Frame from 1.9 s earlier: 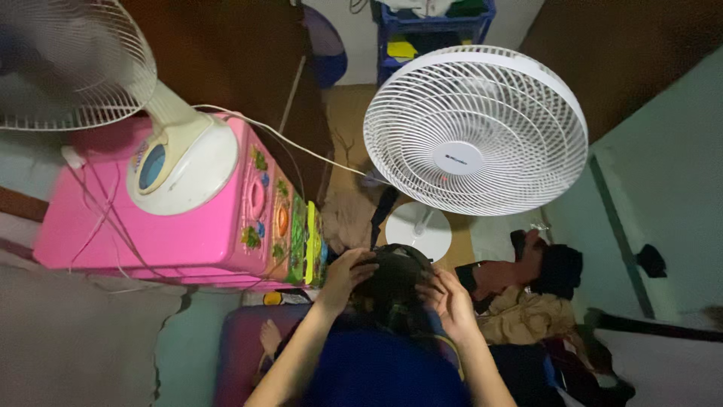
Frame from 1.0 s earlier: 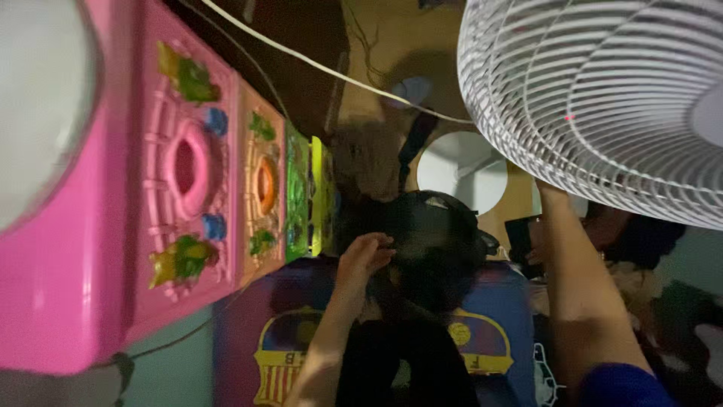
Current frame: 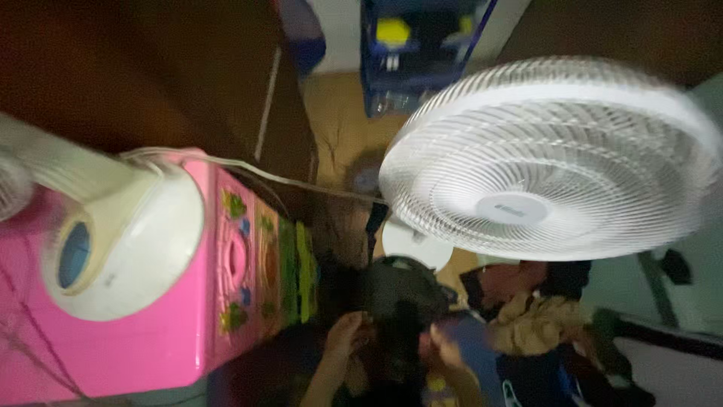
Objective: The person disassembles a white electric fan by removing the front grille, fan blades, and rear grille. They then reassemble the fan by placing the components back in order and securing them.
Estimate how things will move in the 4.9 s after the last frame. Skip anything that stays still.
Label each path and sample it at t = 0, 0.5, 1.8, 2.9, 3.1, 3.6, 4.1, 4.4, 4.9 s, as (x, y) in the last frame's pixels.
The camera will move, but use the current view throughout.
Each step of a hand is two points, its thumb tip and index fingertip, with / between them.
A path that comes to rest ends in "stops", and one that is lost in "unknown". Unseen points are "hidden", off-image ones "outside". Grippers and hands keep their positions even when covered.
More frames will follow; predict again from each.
cream table fan with blue blades and wire cage: (68, 181) (68, 181) (68, 181) (25, 148) (15, 158) outside outside outside outside
left hand: (356, 312)/(366, 316) (343, 340)/(355, 334) (443, 311)/(447, 295) (99, 259)/(55, 233) (89, 265)/(38, 243) (78, 266)/(22, 263) (73, 261)/(15, 269) (108, 265)/(19, 264) (355, 282)/(354, 259)
right hand: (430, 323)/(426, 341) (458, 341)/(444, 332) (534, 330)/(510, 319) (101, 265)/(123, 218) (65, 272)/(88, 217) (77, 256)/(74, 214) (87, 242)/(83, 201) (155, 242)/(165, 250) (421, 315)/(439, 278)

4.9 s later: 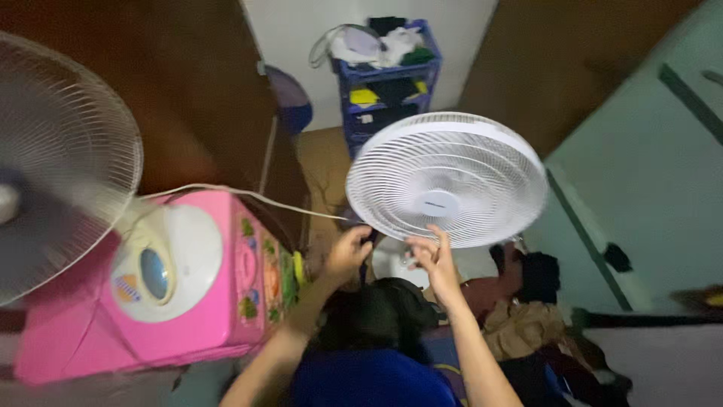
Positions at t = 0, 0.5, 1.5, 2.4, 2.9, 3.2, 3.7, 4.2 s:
white plastic front fan grille: (444, 188) (444, 182) (438, 189) (436, 192) (437, 188) (438, 189) (439, 189) (443, 203)
left hand: (371, 246)/(369, 231) (481, 144)/(482, 113) (471, 151)/(471, 124) (461, 158)/(464, 127) (465, 150)/(469, 124) (466, 152)/(470, 127) (465, 156)/(468, 131) (466, 178)/(468, 154)
right hand: (419, 249)/(427, 228) (513, 155)/(526, 136) (481, 154)/(495, 128) (482, 157)/(493, 130) (484, 158)/(493, 119) (485, 159)/(491, 125) (485, 159)/(493, 130) (487, 184)/(491, 157)

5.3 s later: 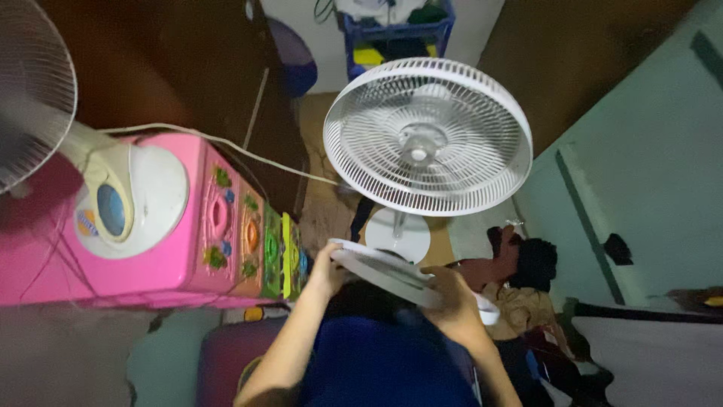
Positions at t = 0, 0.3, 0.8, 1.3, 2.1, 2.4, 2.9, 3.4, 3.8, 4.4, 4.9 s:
white plastic front fan grille: (404, 278) (371, 277) (392, 200) (397, 187) (413, 168) (418, 165) (424, 164) (421, 162) (424, 172) (433, 172) (419, 170)
left hand: (347, 249)/(343, 237) (307, 249)/(307, 244) (309, 190)/(296, 168) (321, 174)/(312, 148) (337, 128)/(334, 99) (350, 114)/(347, 86) (350, 106)/(352, 85) (347, 105)/(349, 86) (333, 180)/(338, 171) (370, 191)/(370, 184) (319, 168)/(320, 158)
right hand: (424, 307)/(429, 275) (404, 304)/(412, 270) (424, 206)/(437, 181) (420, 174)/(434, 151) (438, 123)/(459, 99) (440, 117)/(459, 88) (442, 113)/(459, 86) (481, 120)/(506, 90) (470, 251)/(486, 228) (457, 227)/(463, 229) (486, 233)/(508, 226)

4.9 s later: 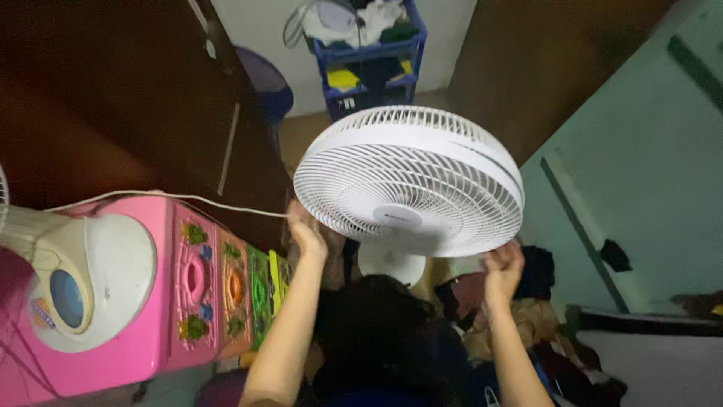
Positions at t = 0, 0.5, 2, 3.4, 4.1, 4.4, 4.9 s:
white plastic front fan grille: (406, 194) (392, 211) (401, 218) (419, 192) (423, 192) (413, 202) (394, 207)
left hand: (298, 207)/(299, 195) (381, 154)/(382, 124) (377, 152)/(380, 128) (362, 246)/(358, 231) (359, 245)/(353, 233) (295, 228)/(298, 214) (305, 164)/(302, 147)
right hand: (487, 254)/(511, 241) (476, 182)/(493, 165) (479, 167)/(489, 152) (465, 255)/(474, 236) (465, 257)/(478, 240) (492, 260)/(503, 247) (469, 166)/(478, 145)

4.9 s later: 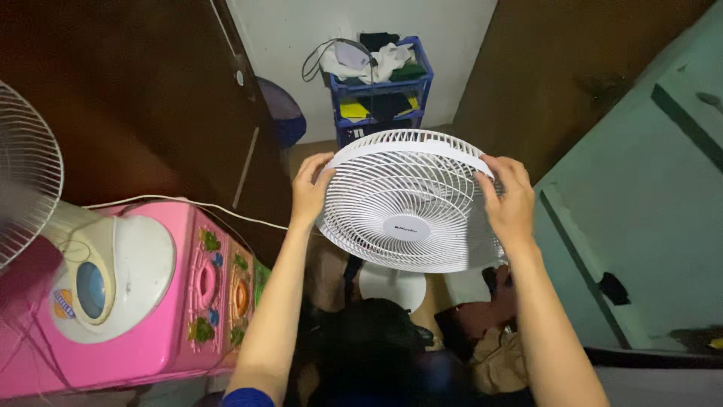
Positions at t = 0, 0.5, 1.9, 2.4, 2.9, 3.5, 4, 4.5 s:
white plastic front fan grille: (411, 210) (425, 208) (441, 211) (414, 210) (407, 202) (406, 214) (412, 214) (421, 204)
left hand: (332, 170)/(331, 155) (302, 210)/(326, 200) (372, 234)/(383, 230) (316, 221)/(321, 214) (416, 144)/(405, 116) (392, 159)/(384, 126) (340, 139)/(351, 131) (321, 149)/(340, 154)
right hand: (479, 175)/(487, 157) (526, 256)/(516, 240) (486, 263)/(472, 248) (538, 278)/(519, 260) (426, 140)/(439, 119) (425, 161)/(443, 141) (509, 157)/(498, 142) (539, 196)/(517, 187)

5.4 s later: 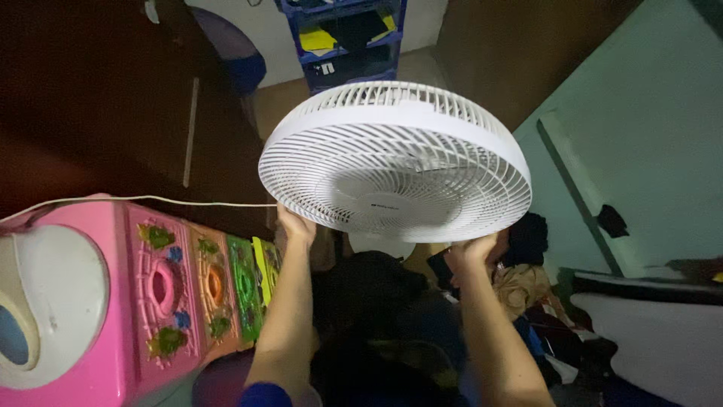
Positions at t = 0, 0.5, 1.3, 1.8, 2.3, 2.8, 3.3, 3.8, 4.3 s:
white plastic front fan grille: (392, 176) (393, 181) (373, 175) (385, 174) (390, 166) (394, 162) (400, 170) (351, 185) (343, 198)
left hand: (280, 195)/(295, 178) (293, 205)/(304, 190) (314, 223)/(303, 201) (323, 213)/(324, 207) (346, 227)/(340, 213) (355, 230)/(342, 210) (357, 237)/(353, 228) (207, 183)/(193, 170) (345, 138)/(344, 95)
right hand: (497, 219)/(482, 202) (485, 220)/(476, 204) (446, 228)/(456, 210) (453, 227)/(455, 214) (441, 236)/(449, 221) (440, 229)/(438, 220) (448, 238)/(449, 225) (511, 187)/(524, 179) (357, 141)/(372, 101)

